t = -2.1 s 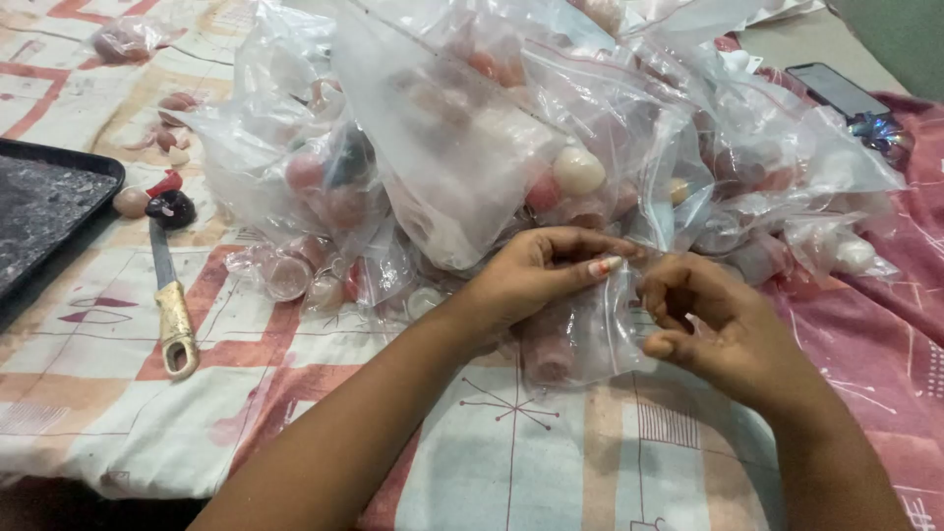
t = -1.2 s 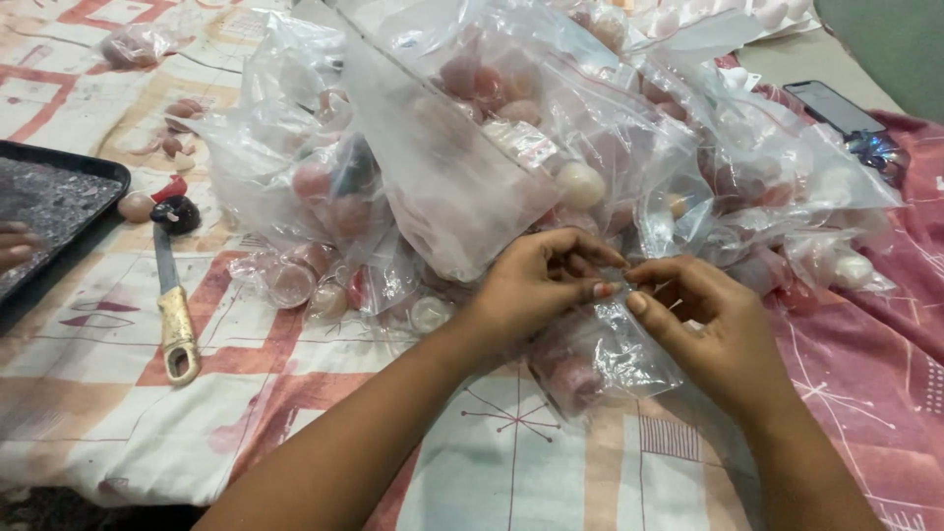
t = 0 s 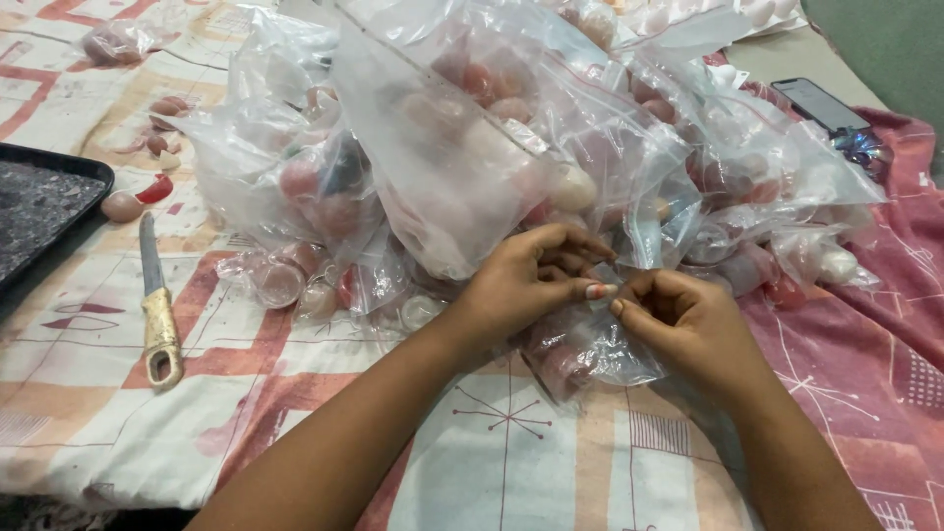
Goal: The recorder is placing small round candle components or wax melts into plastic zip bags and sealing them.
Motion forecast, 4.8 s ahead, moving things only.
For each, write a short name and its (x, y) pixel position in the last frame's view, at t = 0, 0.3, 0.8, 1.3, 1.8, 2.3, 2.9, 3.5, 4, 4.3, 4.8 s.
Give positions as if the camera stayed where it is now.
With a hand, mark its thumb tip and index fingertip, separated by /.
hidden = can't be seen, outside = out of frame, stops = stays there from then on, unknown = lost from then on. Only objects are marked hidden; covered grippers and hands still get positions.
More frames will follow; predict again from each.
small clear zip bag of pink wax pieces: (590, 347) (590, 348) (589, 344) (590, 347) (585, 346) (580, 342) (574, 337) (569, 339) (574, 332) stops
right hand: (619, 309)/(615, 307) (621, 320)/(620, 318) (621, 319)/(620, 318) (620, 316)/(619, 315) (620, 319)/(616, 312) (624, 317)/(630, 329) (625, 325)/(628, 330) (621, 323)/(631, 337) (632, 330)/(635, 335) (643, 338)/(641, 336) (641, 341)/(643, 337)

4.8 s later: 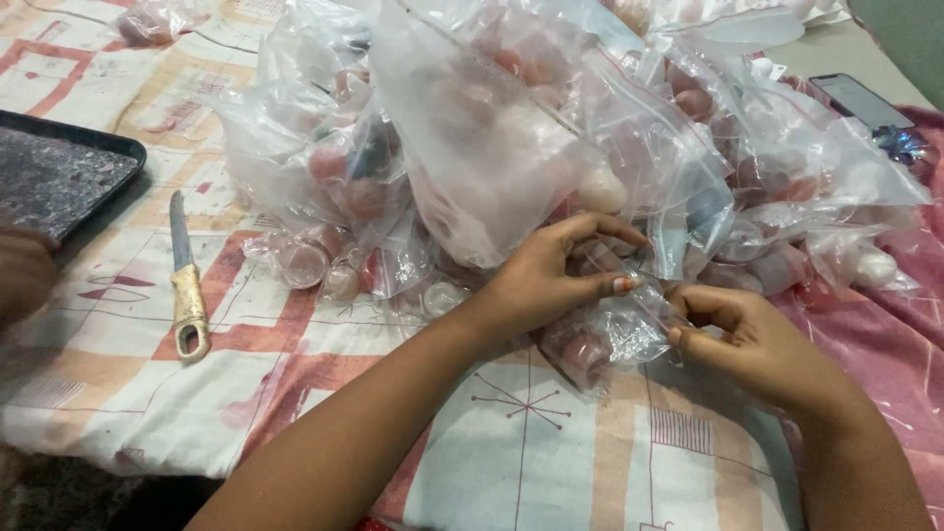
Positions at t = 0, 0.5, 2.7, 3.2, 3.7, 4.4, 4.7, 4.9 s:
small clear zip bag of pink wax pieces: (605, 327) (602, 331) outside outside outside hidden hidden hidden
small clear zip bag of mauve wax cups: hidden hidden hidden hidden hidden hidden (625, 396) (640, 371)
left hand: (639, 291)/(645, 243) (637, 292)/(644, 243) outside outside outside (640, 300)/(666, 293) (634, 308)/(660, 302) (638, 309)/(660, 304)

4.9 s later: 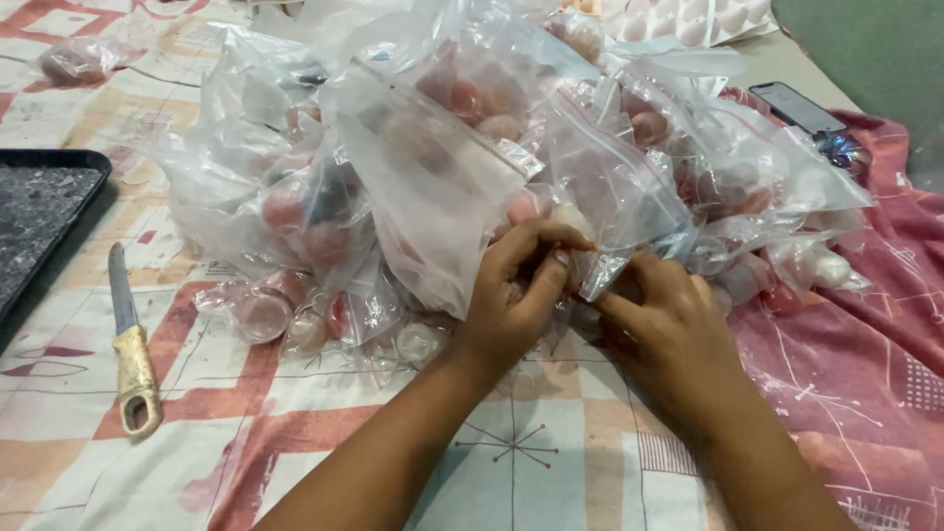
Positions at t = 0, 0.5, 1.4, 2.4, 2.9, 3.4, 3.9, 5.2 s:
small clear zip bag of mauve wax cups: (580, 317) (603, 288) (580, 350) (591, 350) (574, 350) (573, 357) (578, 371) (545, 391)
small round blue wax piece: hidden (586, 314) (545, 360) (559, 361) hidden hidden hidden hidden
left hand: (564, 254)/(582, 247) (604, 266)/(610, 220) (585, 296)/(582, 279) (604, 328)/(605, 309) (598, 277)/(580, 288) (614, 287)/(604, 295) (611, 313)/(601, 312) (596, 380)/(567, 345)
right hand: (595, 339)/(601, 306) (664, 278)/(642, 277) (623, 316)/(605, 315) (638, 290)/(609, 303) (605, 338)/(631, 306) (572, 345)/(573, 321) (595, 387)/(588, 360) (564, 383)/(549, 322)

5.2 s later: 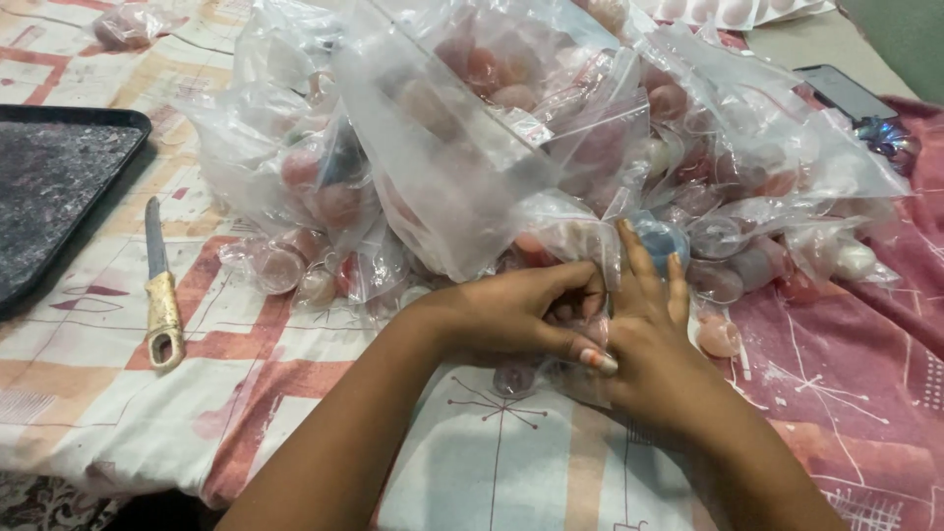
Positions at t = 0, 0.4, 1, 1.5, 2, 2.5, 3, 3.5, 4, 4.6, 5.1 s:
small clear zip bag of mauve wax cups: (553, 372) (554, 370) (550, 358) (543, 366) (580, 293) (593, 320) (597, 330) (597, 341) stops
small round blue wax piece: hidden (637, 341) (695, 309) (707, 310) stops
left hand: (606, 361)/(578, 326) (594, 386)/(599, 307) (604, 276)/(625, 297) (591, 325)/(589, 326) (577, 217)/(581, 210) (580, 249)/(577, 232) (586, 257)/(574, 253) (618, 284)/(622, 248) (615, 282)/(596, 274) (621, 286)/(601, 274) (619, 283)/(591, 279)
right hand: (573, 366)/(562, 305) (649, 373)/(646, 350) (758, 305)/(735, 295) (619, 432)/(583, 393) (669, 285)/(659, 267) (660, 297)/(662, 272) (622, 291)/(641, 254) (621, 304)/(629, 280) (625, 300)/(633, 277) (635, 302)/(637, 282) (637, 309)/(638, 289)

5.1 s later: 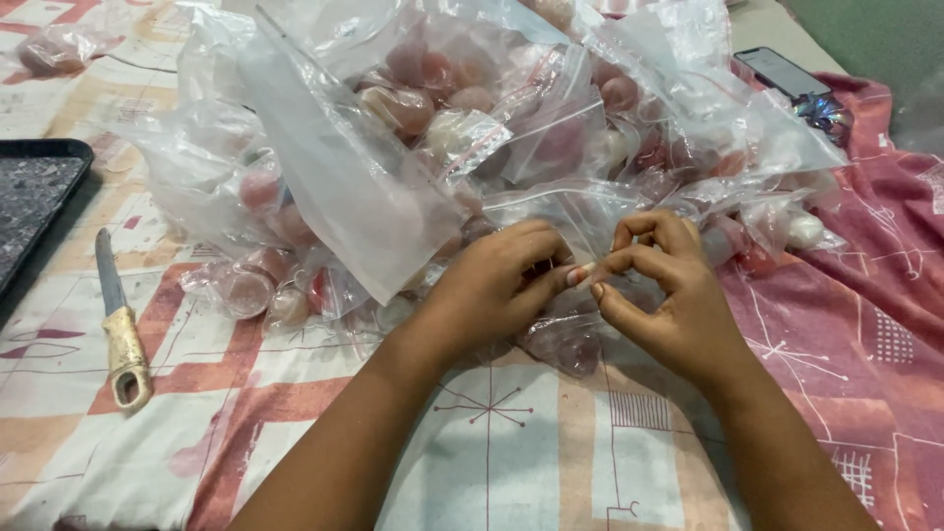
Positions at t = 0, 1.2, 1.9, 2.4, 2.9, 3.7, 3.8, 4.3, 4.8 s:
left hand: (581, 275)/(553, 273) (576, 292)/(563, 280) (572, 294)/(567, 278) (568, 291)/(566, 277) stops
right hand: (600, 298)/(599, 279) (596, 312)/(600, 281) (603, 311)/(602, 286) (599, 303)/(598, 280) (608, 301)/(615, 280) (625, 305)/(628, 285) (621, 305)/(627, 285) (630, 307)/(636, 289) (616, 307)/(619, 285)

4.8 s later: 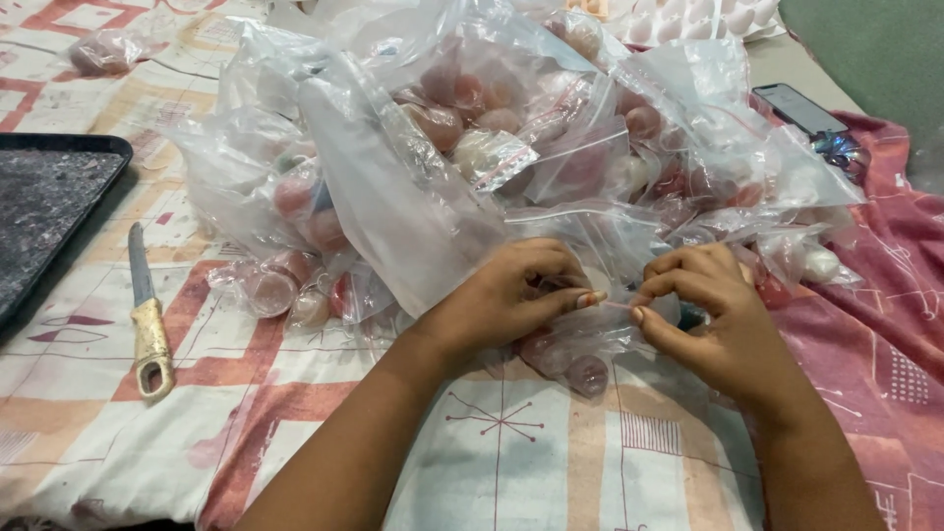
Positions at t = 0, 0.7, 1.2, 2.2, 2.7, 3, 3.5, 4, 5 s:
left hand: (592, 304)/(586, 296) (594, 306)/(590, 298) (594, 312)/(591, 298) (601, 316)/(595, 302) (596, 303)/(580, 298) (597, 304)/(575, 295) (594, 301)/(575, 296) (595, 299)/(578, 298) (593, 281)/(589, 292)
right hand: (637, 326)/(640, 305) (630, 328)/(631, 304) (624, 331)/(625, 307) (624, 324)/(627, 303) (616, 325)/(622, 304) (617, 324)/(619, 302) (623, 319)/(631, 302) (632, 312)/(638, 299) unknown

